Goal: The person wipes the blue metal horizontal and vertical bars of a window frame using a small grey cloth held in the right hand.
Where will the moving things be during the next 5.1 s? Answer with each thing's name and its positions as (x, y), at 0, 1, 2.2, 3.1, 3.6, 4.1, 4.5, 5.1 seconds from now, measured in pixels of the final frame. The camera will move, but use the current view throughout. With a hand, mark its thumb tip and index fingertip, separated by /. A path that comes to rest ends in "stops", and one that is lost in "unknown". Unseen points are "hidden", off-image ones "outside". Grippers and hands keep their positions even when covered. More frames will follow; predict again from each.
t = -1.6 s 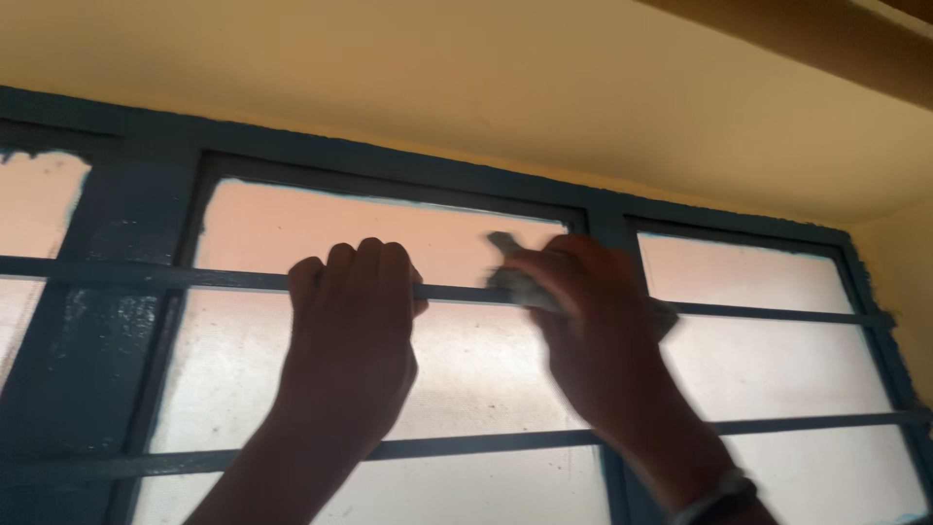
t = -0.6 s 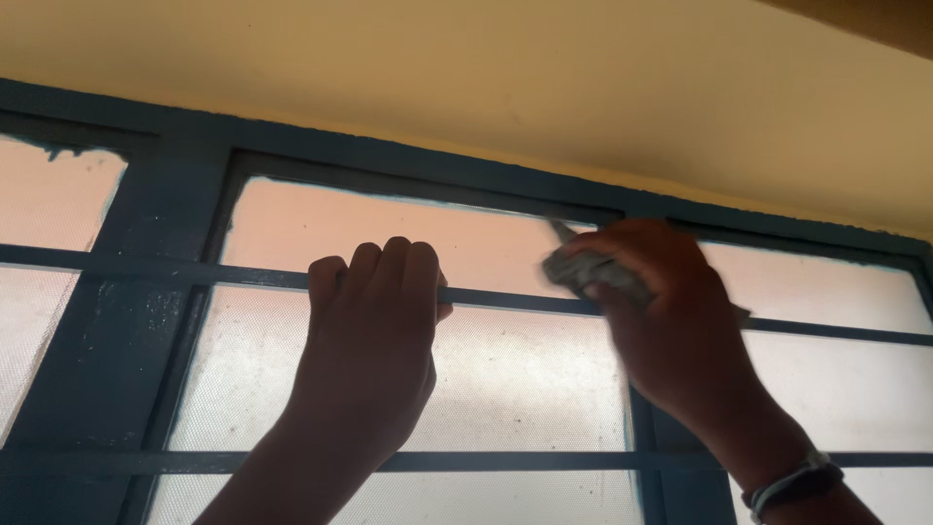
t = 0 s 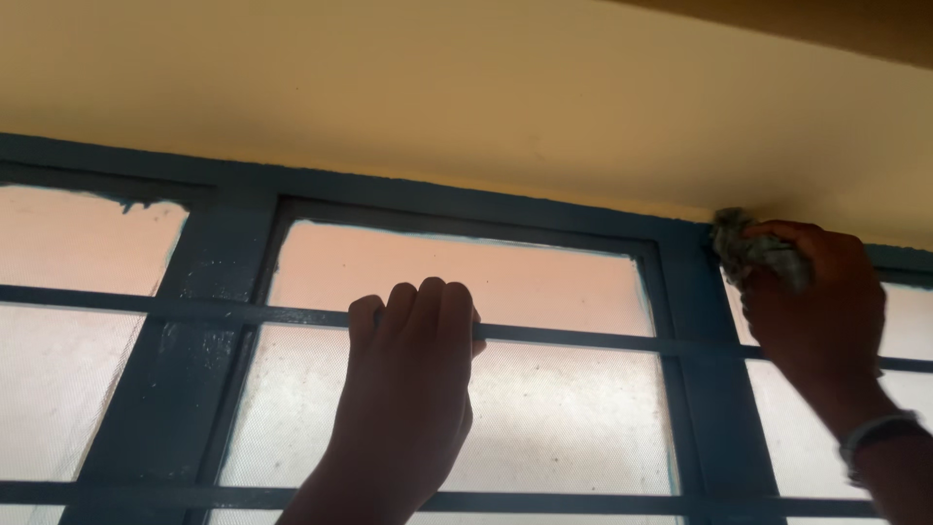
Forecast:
small grey checked cloth: (755, 252) (605, 319) (367, 309) (398, 335) (437, 333) (415, 323) (134, 333) (113, 319)
left hand: (464, 348)/(465, 339) (381, 350)/(392, 316) (302, 331)/(295, 298) (211, 341)/(215, 320) (196, 327)/(199, 308) (174, 320)/(208, 296) (32, 345)/(38, 314) outside
right hand: (753, 270)/(766, 226) (590, 384)/(587, 304) (351, 352)/(342, 285) (384, 369)/(389, 291) (416, 362)/(413, 313) (391, 362)/(399, 296) (134, 373)/(96, 304) (128, 350)/(83, 287)

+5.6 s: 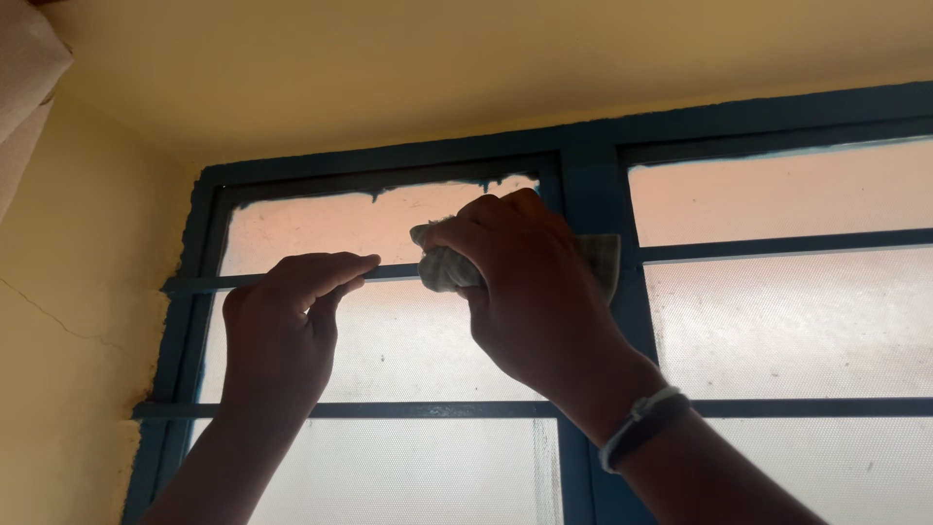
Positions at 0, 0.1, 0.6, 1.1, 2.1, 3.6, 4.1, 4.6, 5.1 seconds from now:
small grey checked cloth: (452, 265) (473, 267) (395, 269) (493, 260) (451, 283) (294, 281) (506, 282) (402, 282) (391, 280)
left hand: (356, 279)/(367, 264) (356, 278)/(364, 262) (364, 274)/(362, 266) (365, 269)/(371, 257) (485, 318)/(458, 218) (295, 306)/(283, 248) (471, 294)/(501, 238) (395, 292)/(405, 238) (386, 295)/(393, 240)
right hand: (459, 277)/(425, 241) (483, 274)/(450, 235) (403, 276)/(376, 241) (516, 263)/(473, 231) (440, 292)/(433, 190) (572, 284)/(572, 258) (569, 284)/(563, 259) (569, 278)/(569, 258) (556, 278)/(557, 260)

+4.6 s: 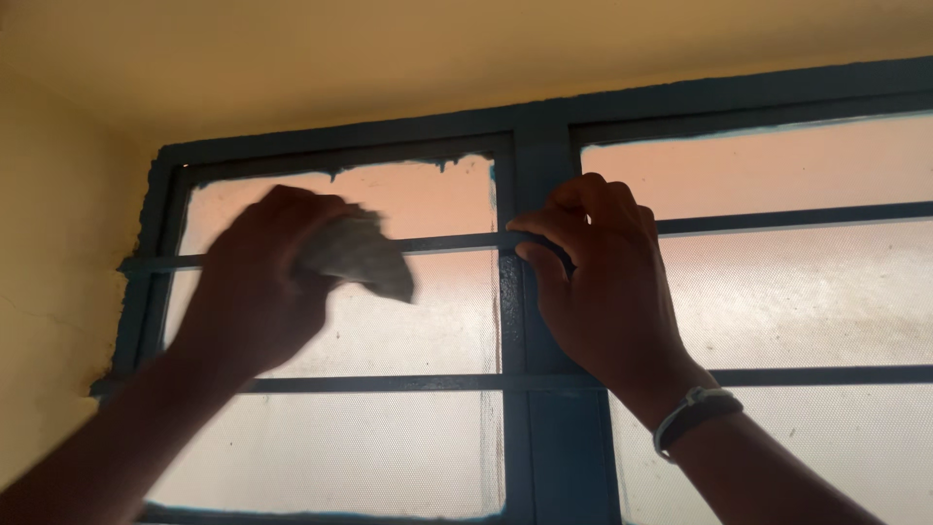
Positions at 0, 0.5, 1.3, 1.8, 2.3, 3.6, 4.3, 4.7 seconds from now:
small grey checked cloth: (359, 254) (348, 253) (384, 256) (525, 246) (526, 242) (743, 250) outside outside
left hand: (353, 264)/(360, 208) (344, 268)/(348, 211) (381, 285)/(384, 216) (511, 268)/(511, 207) (538, 268)/(515, 154) (699, 235)/(682, 233) outside outside
right hand: (527, 249)/(526, 229) (513, 250)/(514, 232) (556, 252)/(524, 238) (527, 272)/(529, 194) (511, 291)/(504, 138) (767, 261)/(747, 200) outside outside

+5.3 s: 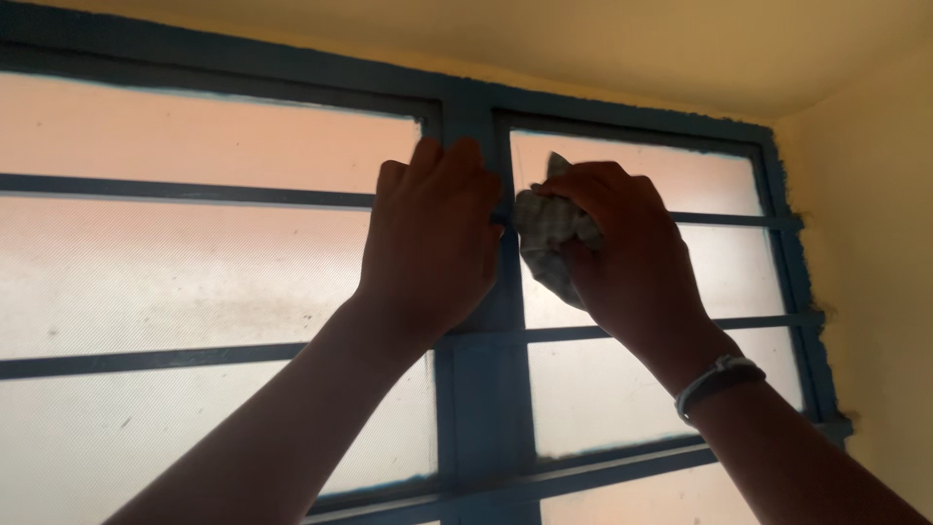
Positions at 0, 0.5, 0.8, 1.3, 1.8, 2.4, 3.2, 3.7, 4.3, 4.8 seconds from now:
small grey checked cloth: (551, 236) (571, 234) (662, 237) (648, 243) (700, 248) (746, 249) (719, 250) (669, 253) (672, 260) (689, 300)
left hand: (490, 233)/(487, 213) (523, 218)/(521, 213) (546, 228)/(559, 219) (588, 234)/(590, 225) (622, 241)/(631, 238) (625, 239)/(635, 243) (625, 244)/(632, 241) (631, 237)/(637, 234) (630, 241)/(636, 238) (653, 254)/(661, 241)
right hand: (566, 241)/(555, 190) (588, 242)/(579, 193) (669, 243)/(663, 193) (650, 248)/(649, 193) (699, 254)/(698, 201) (765, 257)/(738, 205) (737, 255)/(705, 203) (674, 248)/(653, 205) (668, 286)/(665, 231) (685, 320)/(678, 270)

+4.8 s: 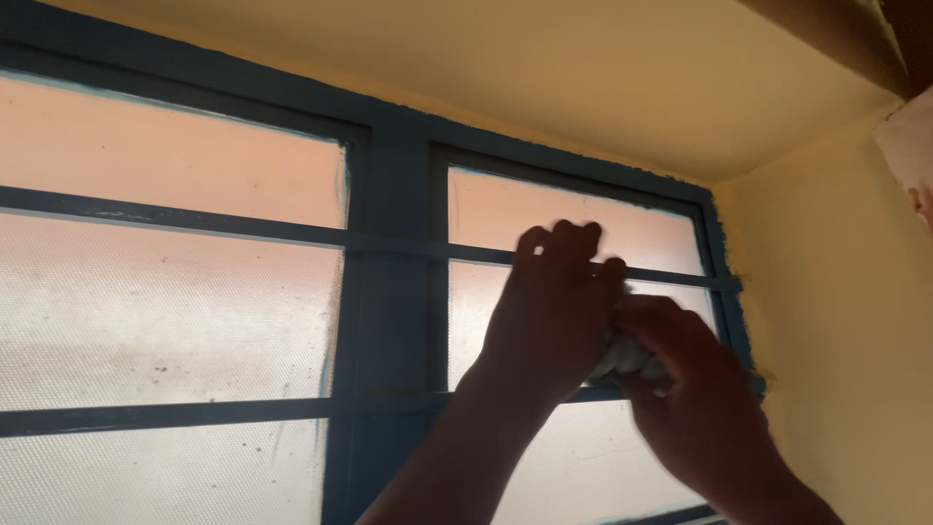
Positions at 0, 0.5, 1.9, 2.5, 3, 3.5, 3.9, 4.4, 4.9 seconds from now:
small grey checked cloth: (630, 353) (679, 334) (714, 397) (656, 406) (700, 400) (729, 396) (634, 413) (575, 410) (664, 394)
left hand: (594, 302)/(603, 289) (629, 393)/(620, 347) (604, 406)/(605, 385) (606, 406)/(612, 386) (610, 404)/(612, 384) (534, 410)/(554, 387) (543, 407)/(593, 340) (549, 424)/(591, 342) (536, 407)/(588, 338)
right hand: (625, 374)/(620, 320) (693, 349)/(684, 307) (724, 412)/(714, 344) (675, 432)/(648, 375) (702, 418)/(684, 368) (729, 404)/(712, 360) (649, 433)/(622, 372) (588, 441)/(579, 362) (664, 414)/(653, 359)

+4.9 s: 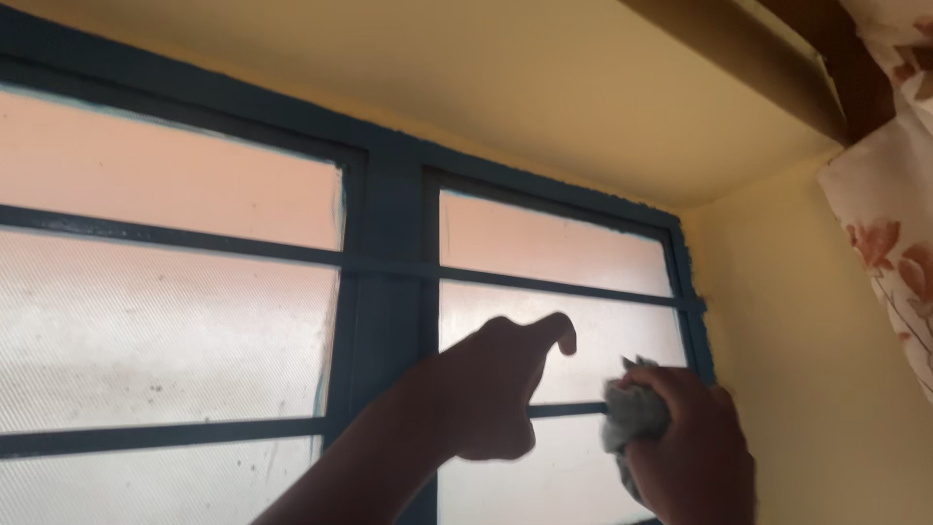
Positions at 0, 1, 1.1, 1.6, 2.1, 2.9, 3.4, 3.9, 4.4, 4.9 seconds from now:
small grey checked cloth: (633, 414) (594, 433) (641, 404) (587, 388) (582, 392) (622, 358) (683, 374) (657, 376) (623, 365) (621, 385)
left hand: (502, 431)/(556, 360) (523, 433)/(556, 366) (512, 435)/(553, 365) (535, 404)/(545, 357) (523, 385)/(538, 353) (526, 391)/(537, 348) (526, 394)/(537, 331) (530, 379)/(530, 311) (527, 378)/(529, 316) (516, 381)/(527, 322)
right hand: (632, 435)/(622, 379) (606, 419)/(594, 366) (655, 390)/(647, 347) (581, 372)/(596, 354) (591, 384)/(586, 355) (630, 346)/(641, 316) (680, 357)/(716, 344) (643, 351)/(665, 339) (611, 353)/(619, 326) (601, 365)/(628, 353)

